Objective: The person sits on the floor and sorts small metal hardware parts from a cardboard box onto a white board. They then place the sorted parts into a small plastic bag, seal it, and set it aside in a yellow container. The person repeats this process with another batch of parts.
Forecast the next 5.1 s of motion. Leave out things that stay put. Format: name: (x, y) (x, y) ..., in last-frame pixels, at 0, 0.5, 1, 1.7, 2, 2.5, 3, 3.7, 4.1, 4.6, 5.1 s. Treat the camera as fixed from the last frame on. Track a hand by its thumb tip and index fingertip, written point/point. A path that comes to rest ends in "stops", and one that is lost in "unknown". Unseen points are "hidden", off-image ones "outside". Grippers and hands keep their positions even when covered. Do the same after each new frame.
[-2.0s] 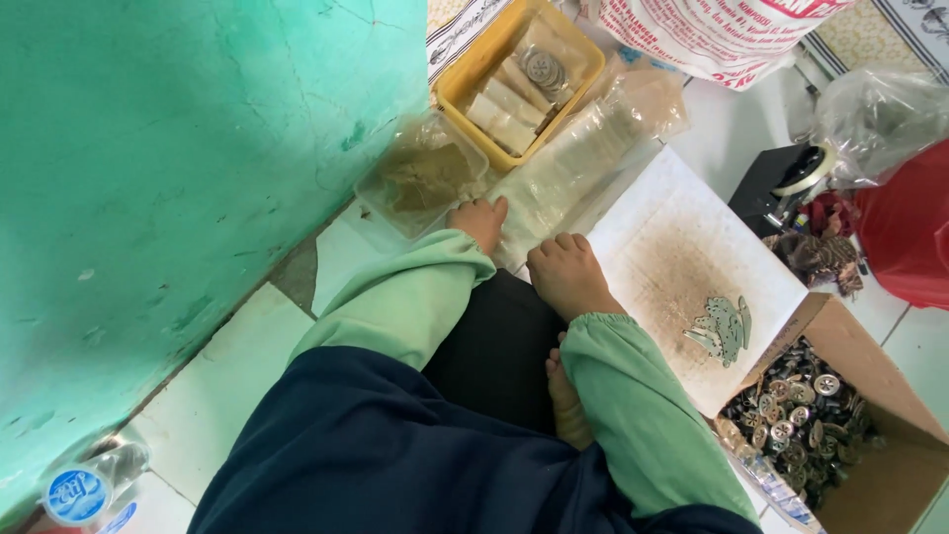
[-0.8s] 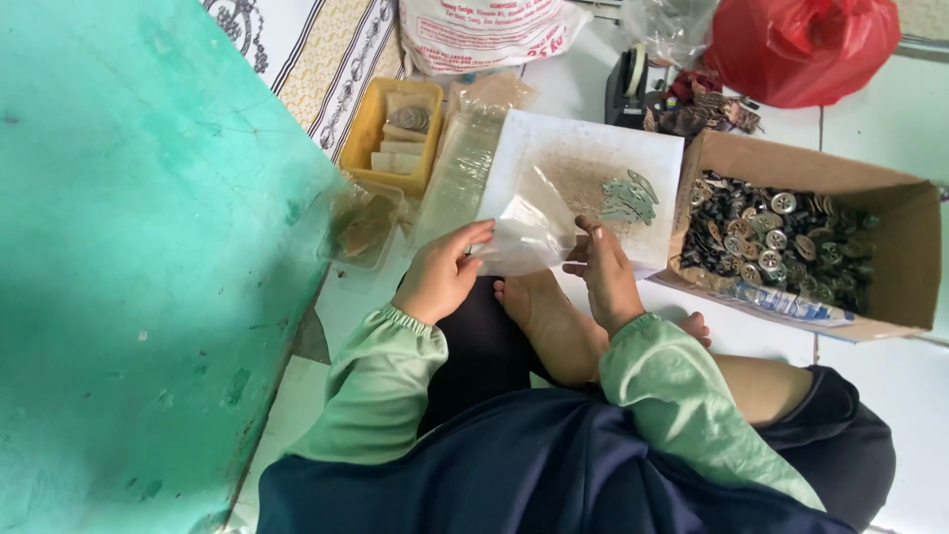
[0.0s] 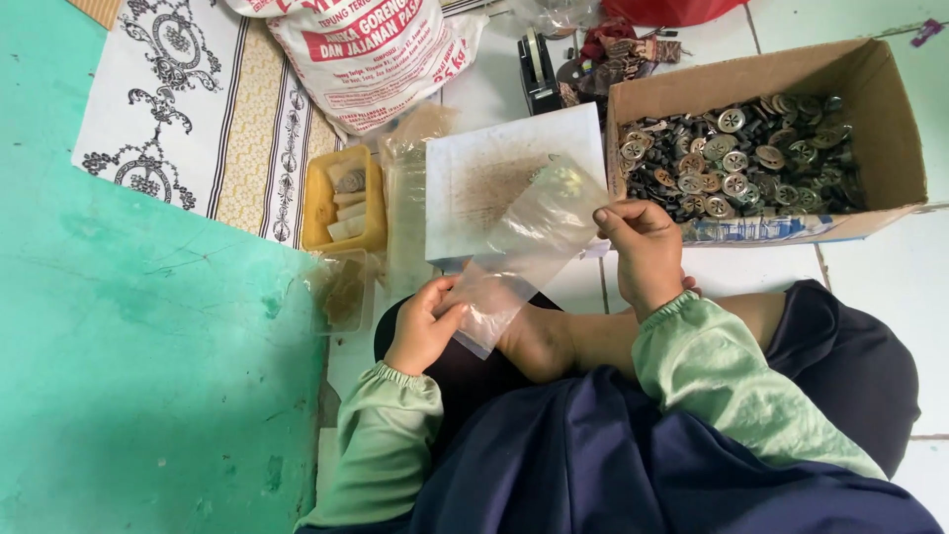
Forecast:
small clear plastic bag: (528, 249) (619, 238) (591, 260) (580, 273) (560, 267) (552, 258) (553, 255) (543, 246) (546, 246) (550, 241) (544, 259)
flat metal plate: hidden hidden hidden hidden (575, 205) (540, 219) (554, 238) hidden hidden hidden hidden
flat metal plate: hidden hidden hidden hidden hidden hidden hidden (574, 175) (559, 157) (557, 218) hidden
left hand: (469, 307)/(462, 280) (568, 260)/(555, 215) (571, 243)/(573, 245) (558, 264)/(564, 264) (538, 271)/(553, 271) (539, 273)/(545, 256) (544, 265)/(562, 239) (528, 268)/(548, 239) (531, 264)/(548, 232) (538, 257)/(551, 224) (535, 275)/(554, 240)
right hand: (594, 214)/(606, 214) (675, 215)/(672, 207) (610, 247)/(608, 236) (578, 199)/(577, 192) (572, 206)/(576, 200) (546, 215)/(552, 225) (566, 248)/(564, 244) (574, 174)/(578, 172) (566, 165)/(564, 142) (567, 221)/(548, 210) (567, 195)/(578, 189)

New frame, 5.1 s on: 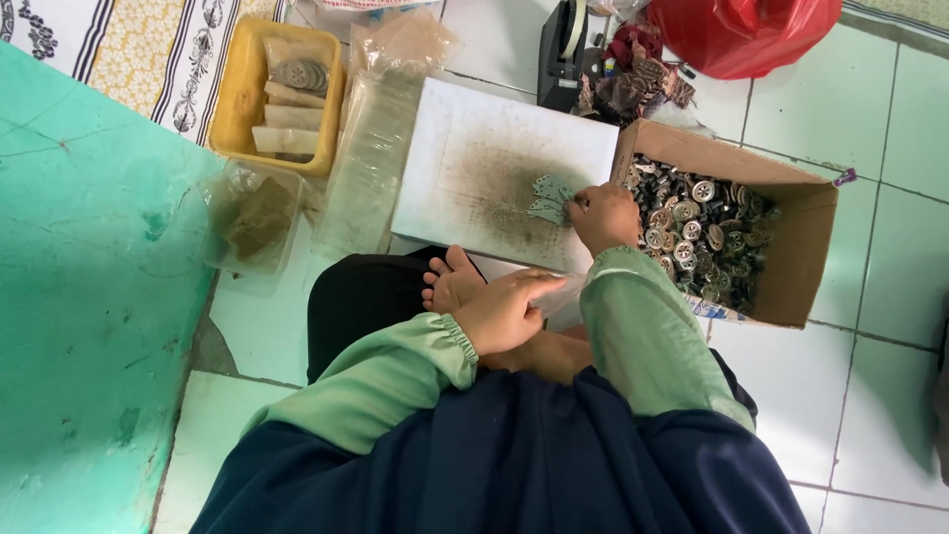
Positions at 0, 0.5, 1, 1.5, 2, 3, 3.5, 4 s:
small clear plastic bag: (560, 298) (560, 285) (580, 300) (556, 300) (554, 291) (561, 258) (527, 221) (544, 212)
flat metal plate: (571, 206) (597, 197) hidden hidden hidden hidden hidden hidden
flat metal plate: hidden hidden hidden (552, 216) (555, 279) hidden hidden hidden
left hand: (542, 307)/(571, 277) (538, 301)/(561, 270) (547, 307)/(574, 276) (535, 310)/(560, 279) (537, 296)/(554, 271) (512, 273)/(558, 234) (513, 224)/(540, 186) (508, 215)/(544, 174)
right hand: (568, 204)/(578, 200) (599, 206)/(595, 198) (591, 231)/(586, 218) (569, 222)/(572, 217) (570, 281)/(564, 275) (587, 219)/(583, 210) (551, 191)/(543, 193) (601, 185)/(593, 179)

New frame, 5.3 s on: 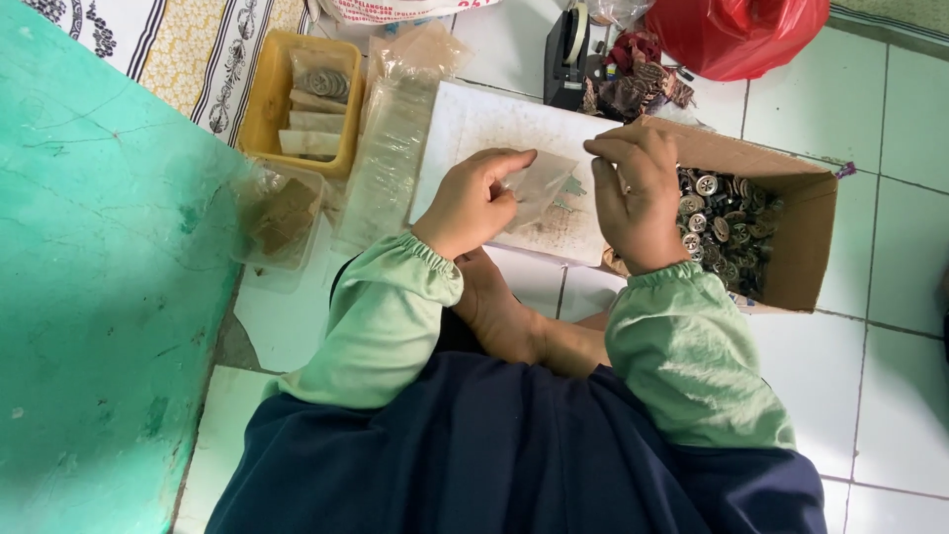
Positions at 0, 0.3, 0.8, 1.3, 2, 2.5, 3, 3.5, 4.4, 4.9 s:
small clear plastic bag: (541, 187) (559, 181) (527, 191) (539, 197) (533, 183) (530, 189) (543, 196) (540, 185) (527, 191) (530, 201)
flat metal plate: hidden hidden hidden hidden hidden (570, 178) (542, 182) hidden hidden hidden
left hand: (506, 193)/(533, 155) (519, 193)/(553, 149) (492, 201)/(521, 159) (513, 203)/(541, 164) (499, 196)/(528, 153) (494, 201)/(523, 160) (509, 201)/(536, 163) (504, 194)/(534, 153) (492, 203)/(520, 160) (504, 200)/(530, 163)
right hand: (602, 153)/(587, 144) (581, 190)/(578, 187) (560, 212)/(564, 210) (568, 167)/(556, 167) (574, 193)/(579, 188) (583, 191)/(579, 184) (578, 169)/(563, 161) (582, 189)/(578, 183) (564, 211)/(568, 211) (545, 177)/(540, 176)

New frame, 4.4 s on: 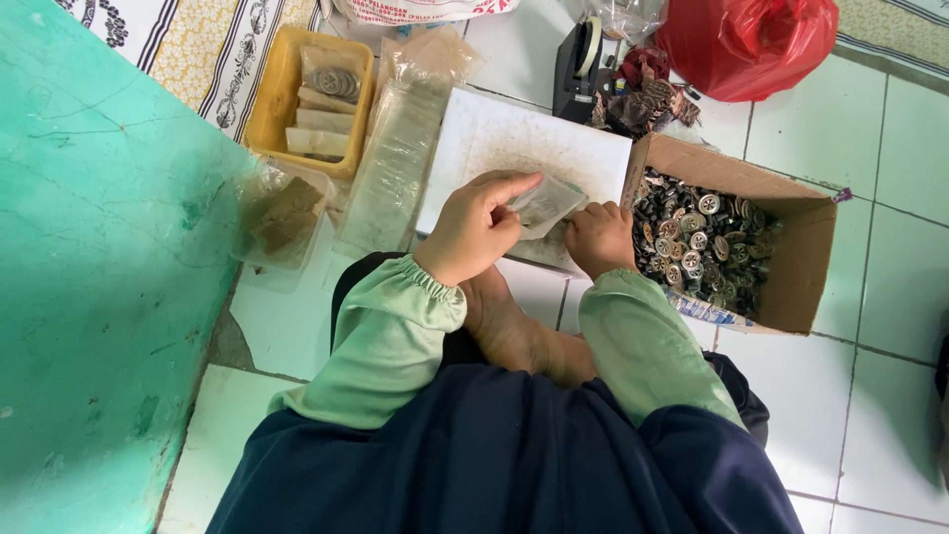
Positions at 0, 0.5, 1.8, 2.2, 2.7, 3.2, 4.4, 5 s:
small clear plastic bag: (546, 206) (548, 216) (547, 201) (543, 211) (563, 227) (618, 297) (573, 201) (566, 216)
flat metal plate: hidden hidden (598, 175) (544, 205) hidden hidden hidden hidden
left hand: (509, 217)/(540, 175) (522, 214)/(550, 179) (505, 205)/(539, 170) (508, 210)/(540, 176) (532, 216)/(558, 199) (598, 262)/(594, 262) (544, 266)/(540, 263) (576, 229)/(594, 197)
right hand: (572, 224)/(575, 224) (568, 195)/(565, 195) (612, 184)/(603, 178) (580, 190)/(568, 188) (592, 237)/(594, 238) (668, 281)/(664, 270) (551, 304)/(570, 256) (562, 307)/(558, 255)

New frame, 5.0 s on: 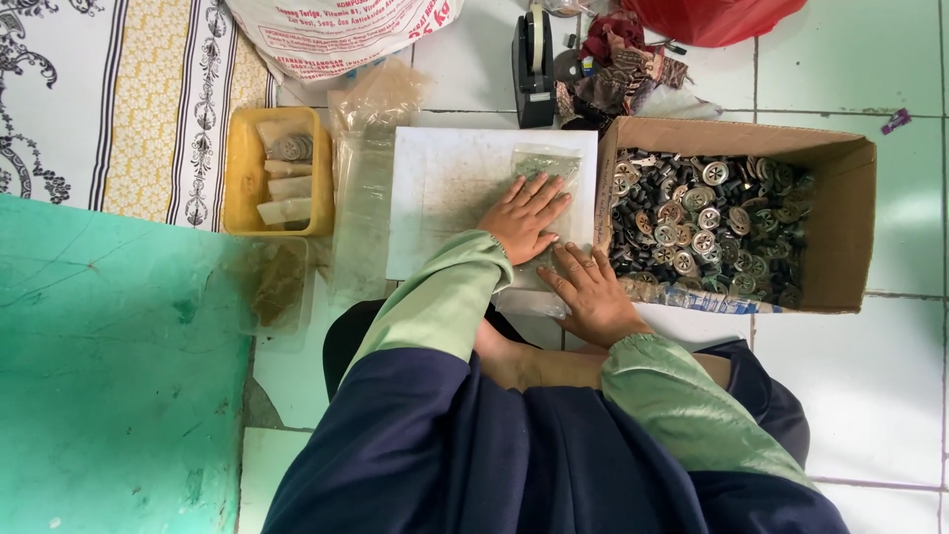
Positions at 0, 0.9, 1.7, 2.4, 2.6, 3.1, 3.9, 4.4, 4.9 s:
left hand: (557, 236)/(569, 198) (539, 258)/(544, 206) (504, 275)/(517, 264) (521, 291)/(513, 268) (516, 260)/(505, 264) (508, 250)/(503, 244) (525, 263)/(519, 257) (522, 281)/(518, 276) (514, 272)/(518, 251)
right hand: (561, 320)/(540, 270) (542, 241)/(552, 196) (572, 296)/(548, 275) (560, 262)/(565, 258) (559, 257)/(562, 252) (557, 255)/(572, 233) (539, 269)/(540, 259) (565, 290)/(563, 285) (559, 274)/(568, 260)

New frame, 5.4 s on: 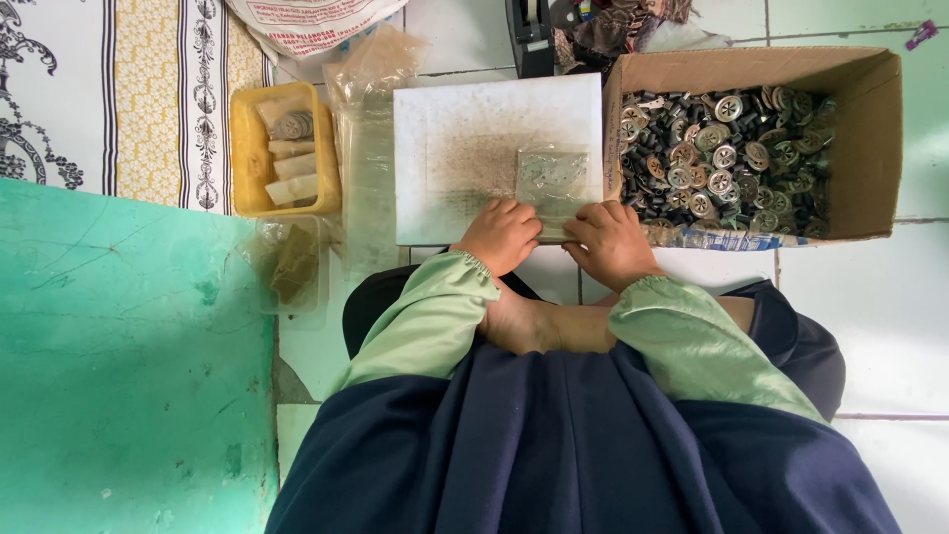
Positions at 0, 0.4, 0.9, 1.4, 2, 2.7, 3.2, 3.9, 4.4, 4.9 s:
small clear plastic bag: (550, 193) (550, 195) (551, 193) (551, 197) (551, 196) (551, 188) (553, 188) (534, 178) stops
left hand: (535, 243)/(529, 232) (526, 215)/(536, 200) (536, 225)/(528, 219) (530, 211)/(533, 197) (542, 250)/(551, 199) (541, 243)/(552, 194) (548, 228)/(549, 197) (537, 216)/(537, 199) stops
right hand: (566, 241)/(568, 228) (572, 217)/(570, 203) (561, 228)/(566, 217) (575, 208)/(580, 188) (546, 247)/(565, 192) (552, 248)/(561, 186) (592, 112)/(591, 98) (544, 37)/(550, 42) (548, 31)/(553, 28) (556, 72)/(569, 56)

